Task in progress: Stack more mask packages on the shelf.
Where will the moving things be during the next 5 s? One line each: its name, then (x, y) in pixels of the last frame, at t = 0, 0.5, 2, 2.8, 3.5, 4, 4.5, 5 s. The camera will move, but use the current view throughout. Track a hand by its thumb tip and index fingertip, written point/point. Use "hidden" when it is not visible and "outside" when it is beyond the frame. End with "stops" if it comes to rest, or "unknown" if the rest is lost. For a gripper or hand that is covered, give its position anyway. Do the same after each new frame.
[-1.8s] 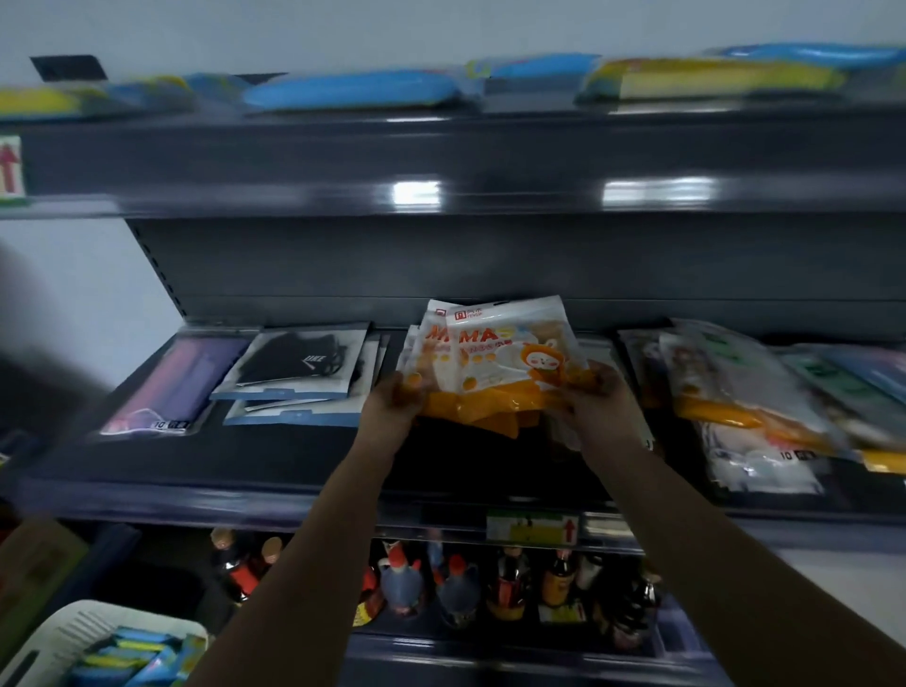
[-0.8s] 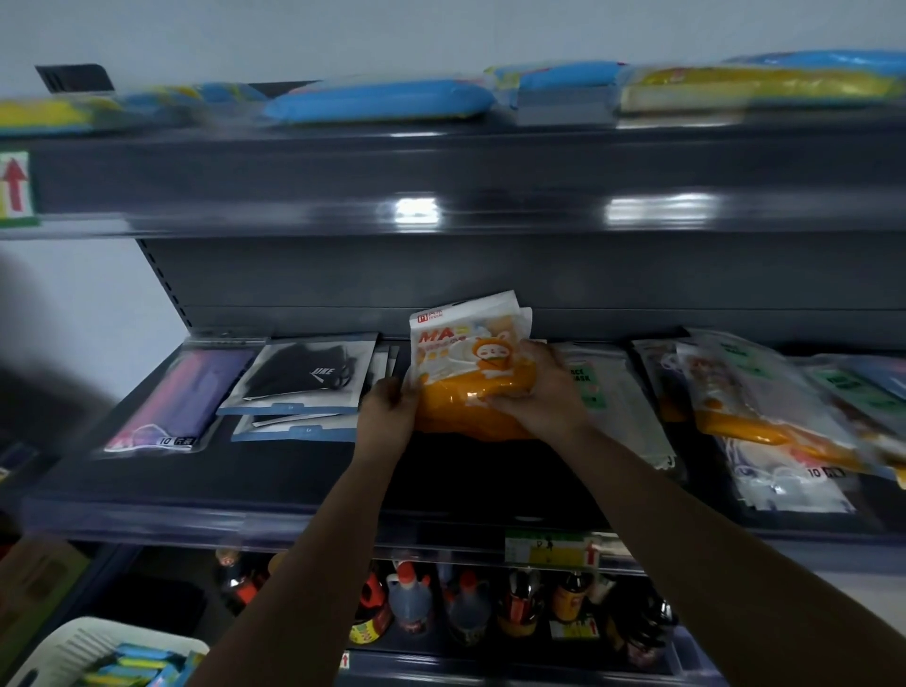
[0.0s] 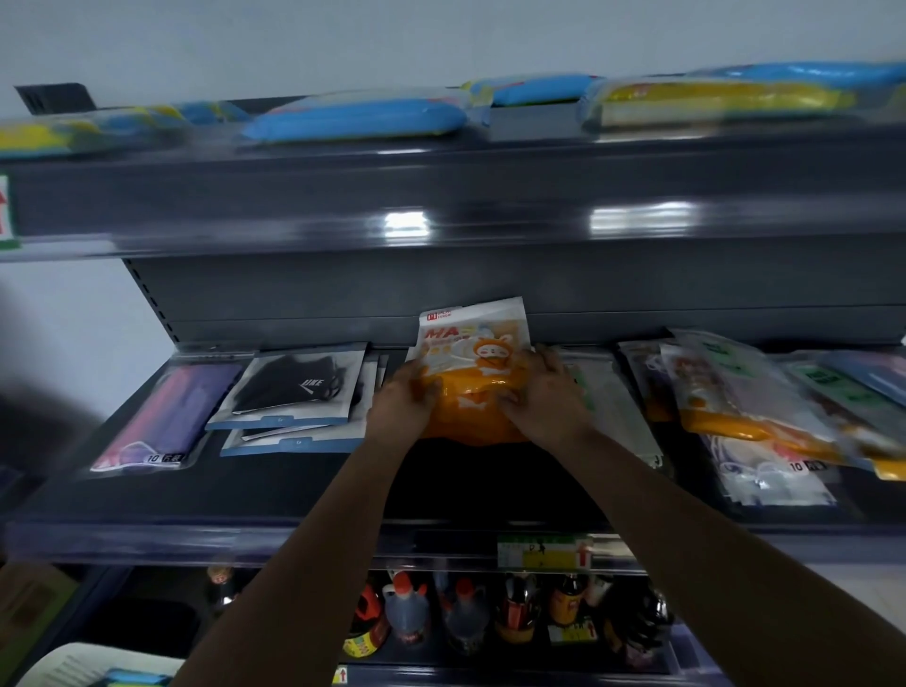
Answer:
pastel striped mask package with green label: (743, 380) (743, 380) (743, 380) (760, 378) (823, 422) (758, 521) (651, 509) (624, 475)
pink and blue mask package: (873, 374) (873, 374) (873, 374) (887, 386) (853, 363) (740, 401) (692, 389) (705, 365)
left hand: (438, 377)/(420, 355) (453, 374)/(438, 346) (828, 421)/(785, 386) (776, 396)/(714, 360) (837, 451)/(776, 424) (751, 566)/(706, 557) (644, 531)/(579, 509) (614, 495)/(573, 482)
right hand: (499, 390)/(516, 349) (494, 388)/(518, 337) outside outside outside (859, 417)/(837, 374) (796, 423)/(786, 380) (775, 395)/(784, 367)

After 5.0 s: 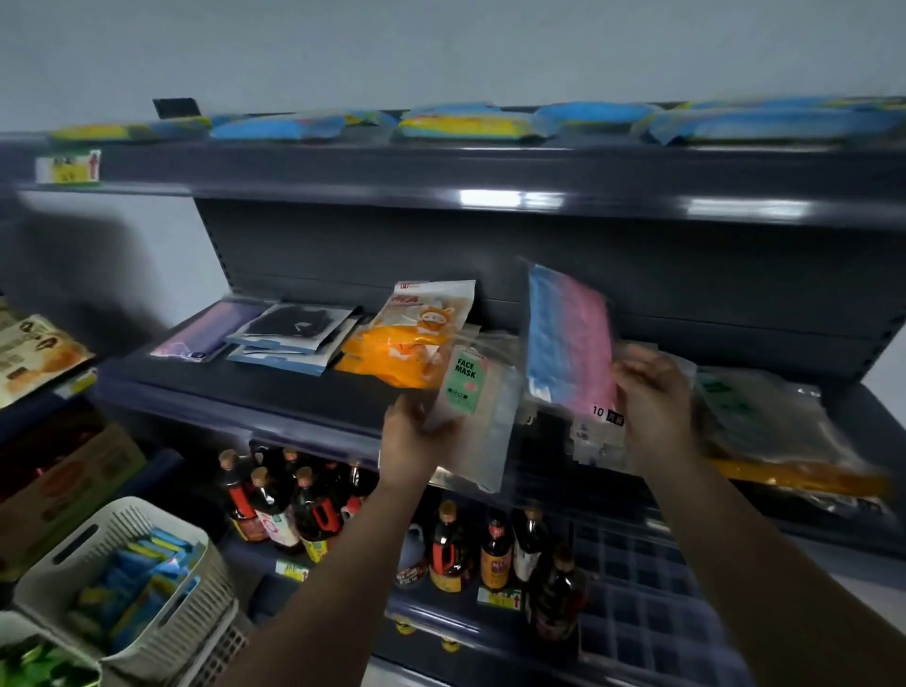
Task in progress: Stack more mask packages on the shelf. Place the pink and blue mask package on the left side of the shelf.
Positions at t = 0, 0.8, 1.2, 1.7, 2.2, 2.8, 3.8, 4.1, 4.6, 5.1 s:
pastel striped mask package with green label: (474, 414) (508, 387) (500, 383) stops
pink and blue mask package: (571, 344) (548, 317) (465, 320) (265, 329) (177, 355) (197, 322) (206, 327) stops
left hand: (458, 424)/(434, 410) (478, 405)/(464, 384) (403, 334)/(417, 337) (224, 361)/(214, 344) (115, 367)/(115, 352) (159, 335)/(143, 320) (202, 324)/(212, 299) (256, 337)/(271, 305) (388, 406)/(407, 355) (530, 440)/(545, 390)
right hand: (607, 371)/(616, 348) (588, 328)/(592, 312) (503, 327)/(507, 307) (310, 342)/(312, 315) (207, 366)/(220, 344) (202, 332)/(213, 316) (215, 328)/(235, 319) (268, 348)/(293, 328) (407, 436)/(437, 402) (570, 499)/(605, 457)

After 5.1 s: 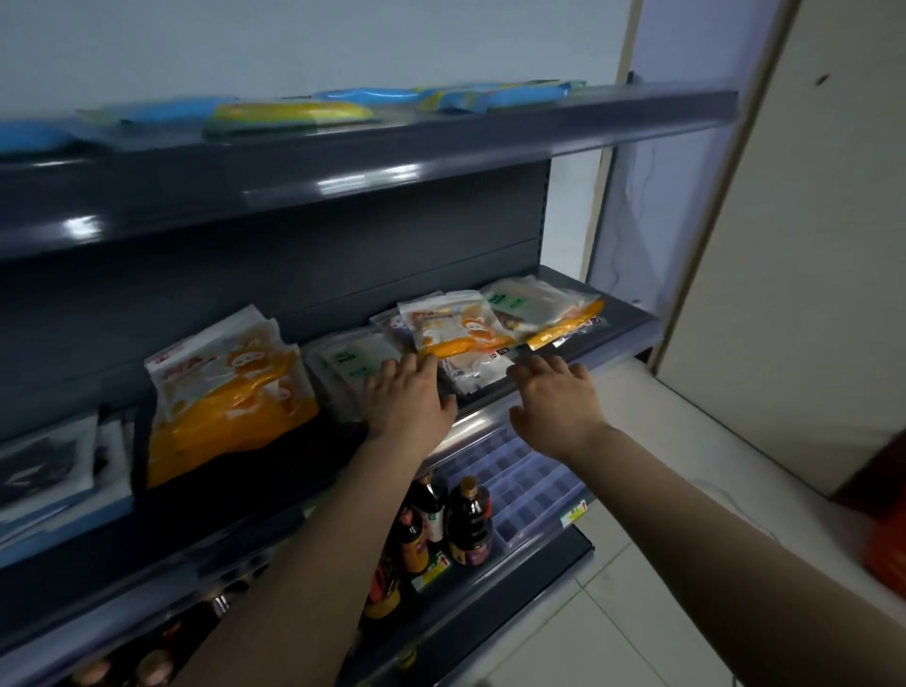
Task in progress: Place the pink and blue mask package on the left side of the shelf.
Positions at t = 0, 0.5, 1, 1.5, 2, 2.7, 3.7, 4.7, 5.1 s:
orange and white cartoon mask package: (453, 323) (453, 323) (458, 331) (450, 332) (446, 323) (332, 440) (220, 455) (215, 354) (229, 353)
cream mask package with green label: (531, 303) (531, 303) (521, 300) (523, 302) (520, 278) (437, 330) (377, 363) (363, 366) (363, 366)
left hand: (451, 389)/(432, 347) (478, 331)/(452, 301) (473, 325)/(453, 309) (458, 326)/(422, 322) (459, 327)/(427, 323) (354, 468)/(309, 478) (206, 489)/(166, 491) (206, 360)/(153, 361) (203, 363)/(180, 370)
right hand: (512, 404)/(506, 364) (522, 337)/(519, 306) (539, 304)/(535, 292) (545, 301)/(544, 277) (549, 272)/(545, 255) (471, 319)/(463, 296) (408, 354)/(413, 335) (257, 366)/(262, 321) (254, 360)/(261, 326)

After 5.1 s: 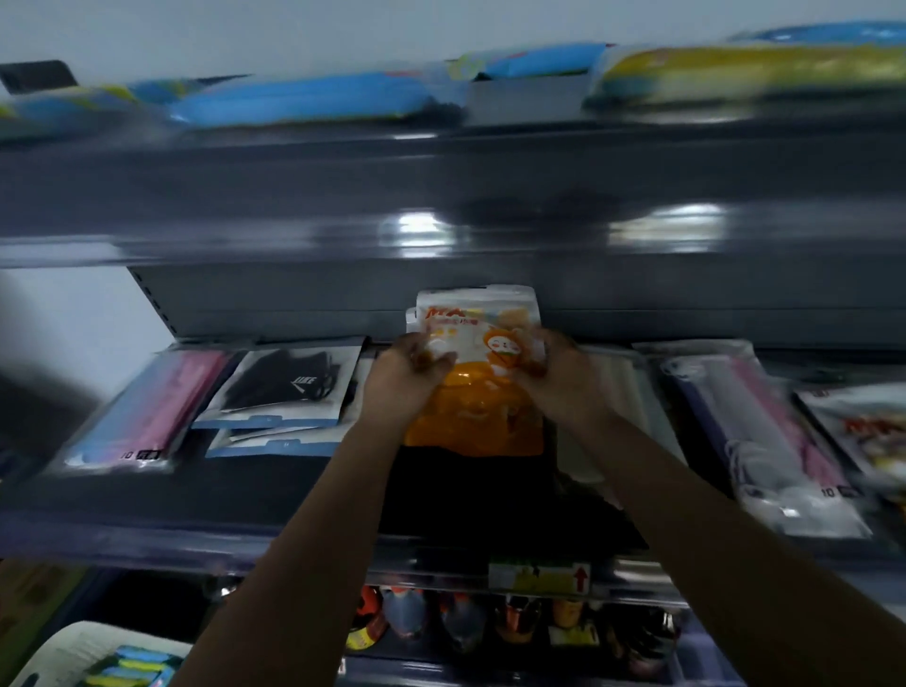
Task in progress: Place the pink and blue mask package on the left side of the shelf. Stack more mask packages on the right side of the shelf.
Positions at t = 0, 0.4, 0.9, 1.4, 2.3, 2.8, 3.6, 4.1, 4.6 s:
purple, white and pink mask package: (757, 432) (757, 432) (757, 432) (757, 432) (757, 400) (791, 398) (707, 581) (459, 639) (298, 590)
orange and white cartoon mask package: (866, 432) (866, 432) (866, 432) (866, 432) (889, 440) (894, 432) (773, 474) (614, 491) (508, 475)
left hand: (455, 351)/(433, 347) (452, 347)/(439, 328) (608, 394)/(592, 340) (813, 494)/(776, 437) (787, 433)/(707, 383) (796, 430)/(745, 385) (752, 673)/(674, 628) outside (286, 675)/(225, 627)
right hand: (502, 367)/(521, 327) (514, 360)/(536, 338) (658, 419)/(668, 365) outside outside outside outside (737, 517)/(731, 446) (580, 497)/(602, 436)

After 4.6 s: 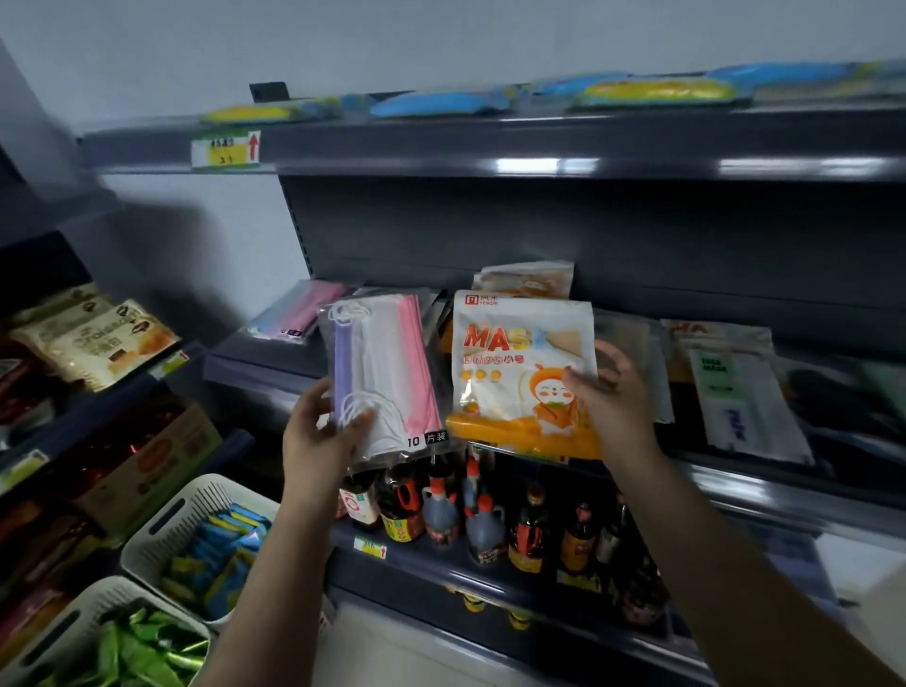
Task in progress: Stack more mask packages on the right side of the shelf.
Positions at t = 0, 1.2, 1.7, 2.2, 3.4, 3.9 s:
purple, white and pink mask package: (382, 377) (413, 285) (406, 291) (314, 317) (283, 306) (289, 305)
orange and white cartoon mask package: (524, 374) (533, 279) stops
left hand: (371, 411)/(345, 380) (406, 304)/(392, 287) (395, 310)/(379, 290) (296, 344)/(281, 315) (249, 316)/(241, 301) (260, 306)/(261, 299)
right hand: (560, 369)/(587, 341) (562, 275)/(566, 268) (562, 251)/(585, 237) (360, 319)/(378, 288) (299, 321)/(319, 295) (303, 307)/(322, 294)

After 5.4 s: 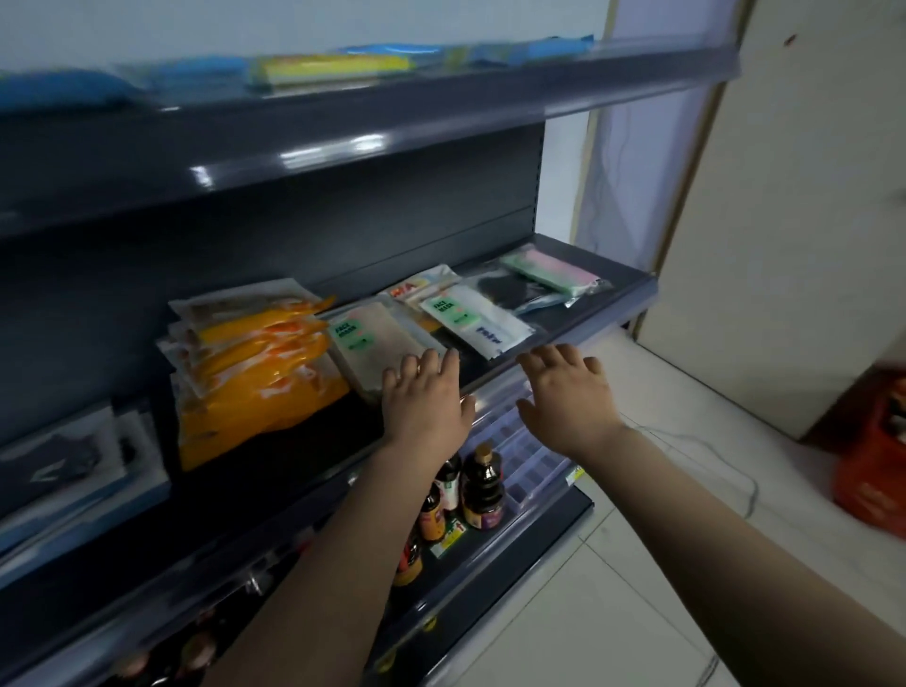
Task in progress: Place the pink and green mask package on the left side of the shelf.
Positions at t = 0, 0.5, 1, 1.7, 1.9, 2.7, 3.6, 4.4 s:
white mask package with green label: (474, 319) (474, 319) (474, 319) (491, 306) (510, 303) (507, 280) (403, 333) (414, 311)
pink and green mask package: (552, 271) (552, 271) (552, 271) (544, 270) (546, 273) (527, 262) (464, 280) (291, 356)
left hand: (473, 388)/(451, 342) (498, 334)/(479, 304) (488, 322)/(459, 307) (501, 317)/(447, 306) (514, 316)/(464, 303) (498, 310)/(462, 298) (385, 354)/(352, 362) (336, 406)/(277, 394)
right hand: (519, 393)/(516, 348) (534, 324)/(532, 293) (537, 288)/(535, 272) (554, 282)/(559, 259) (554, 284)/(559, 259) (550, 266)/(541, 247) (485, 282)/(482, 267) (328, 359)/(319, 325)

